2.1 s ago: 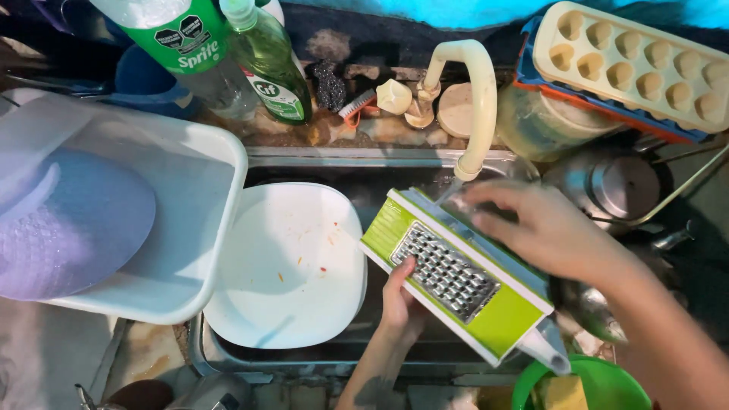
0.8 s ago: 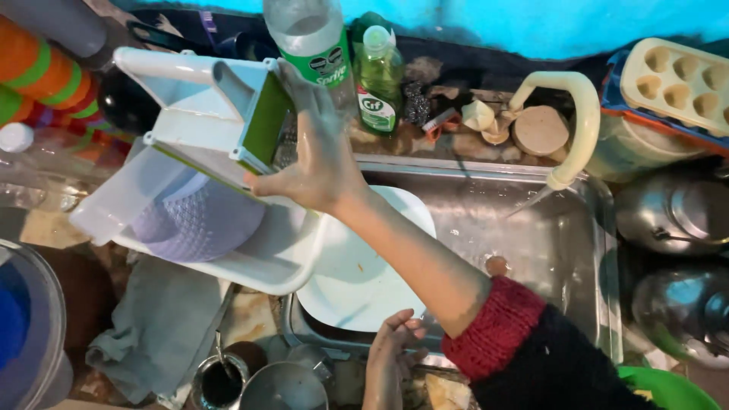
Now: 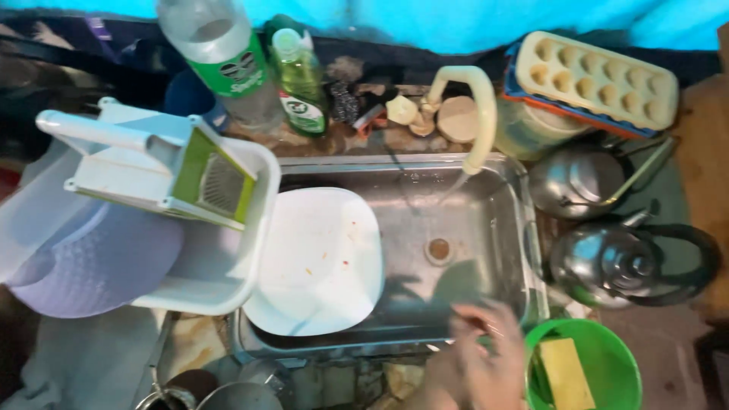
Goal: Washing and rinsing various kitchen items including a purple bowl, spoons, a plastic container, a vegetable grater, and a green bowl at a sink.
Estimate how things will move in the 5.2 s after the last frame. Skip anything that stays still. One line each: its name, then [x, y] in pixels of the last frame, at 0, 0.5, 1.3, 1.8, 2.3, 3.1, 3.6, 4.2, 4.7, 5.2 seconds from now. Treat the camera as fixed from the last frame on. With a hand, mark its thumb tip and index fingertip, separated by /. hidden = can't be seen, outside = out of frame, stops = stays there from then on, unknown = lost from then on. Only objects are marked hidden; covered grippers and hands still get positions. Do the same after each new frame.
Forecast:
green plastic bowl: [583, 370] [518, 317] [437, 213] [417, 231] [434, 215] [453, 230] [432, 228] [431, 196] [447, 191] [442, 203]
yellow sponge: [565, 372] [516, 335] hidden hidden hidden hidden hidden [581, 329] stops
cream curved faucet spout: [484, 105] [484, 105] [464, 101] stops
left hand: [477, 395]/[460, 355] [472, 330]/[450, 287] [393, 205]/[392, 182] [393, 215]/[378, 190] [387, 197]/[385, 184] [396, 240]/[394, 206] [387, 236]/[382, 221] [381, 212]/[378, 187] [418, 225]/[402, 207] [443, 222]/[430, 183]
right hand: [457, 327]/[460, 308] [528, 364]/[537, 326] [488, 155]/[473, 118] [410, 185]/[410, 180] [462, 240]/[452, 212] [420, 197]/[415, 196] [423, 192]/[418, 191] [451, 216]/[453, 209] [459, 222]/[475, 206] [449, 196]/[448, 179]

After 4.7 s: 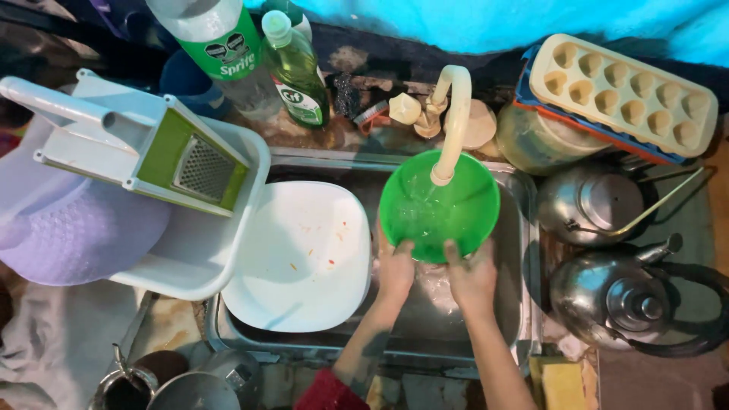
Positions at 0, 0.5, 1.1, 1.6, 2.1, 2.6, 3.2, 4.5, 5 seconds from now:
green plastic bowl: [439, 206] [428, 220] [446, 225] [406, 206] [406, 233] [396, 205] [421, 244] [444, 211] [427, 233]
left hand: [414, 235]/[400, 214] [435, 237]/[425, 194] [431, 179]/[428, 164] [361, 182]/[363, 200] [350, 215]/[375, 208] [342, 222]/[361, 214] [374, 228]/[388, 208] [409, 207]/[405, 206] [387, 229]/[393, 179]
right hand: [457, 238]/[477, 222] [448, 209]/[451, 190] [476, 215]/[470, 197] [447, 170]/[432, 168] [389, 217]/[377, 196] [438, 169]/[425, 173] [453, 208]/[441, 188] [489, 228]/[501, 184] [461, 239]/[463, 218]

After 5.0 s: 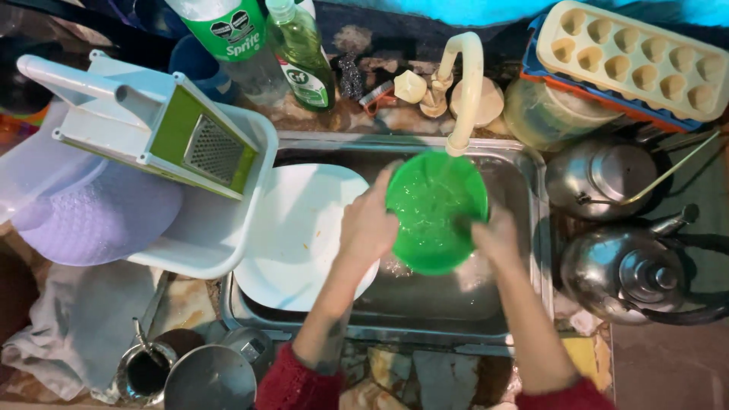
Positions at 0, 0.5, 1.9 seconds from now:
green plastic bowl: [435, 213] [438, 247] [460, 202]
left hand: [395, 209]/[400, 158] [393, 220]/[392, 214] [443, 173]/[444, 148]
right hand: [469, 220]/[471, 199] [424, 192]/[424, 191] [471, 181]/[461, 167]

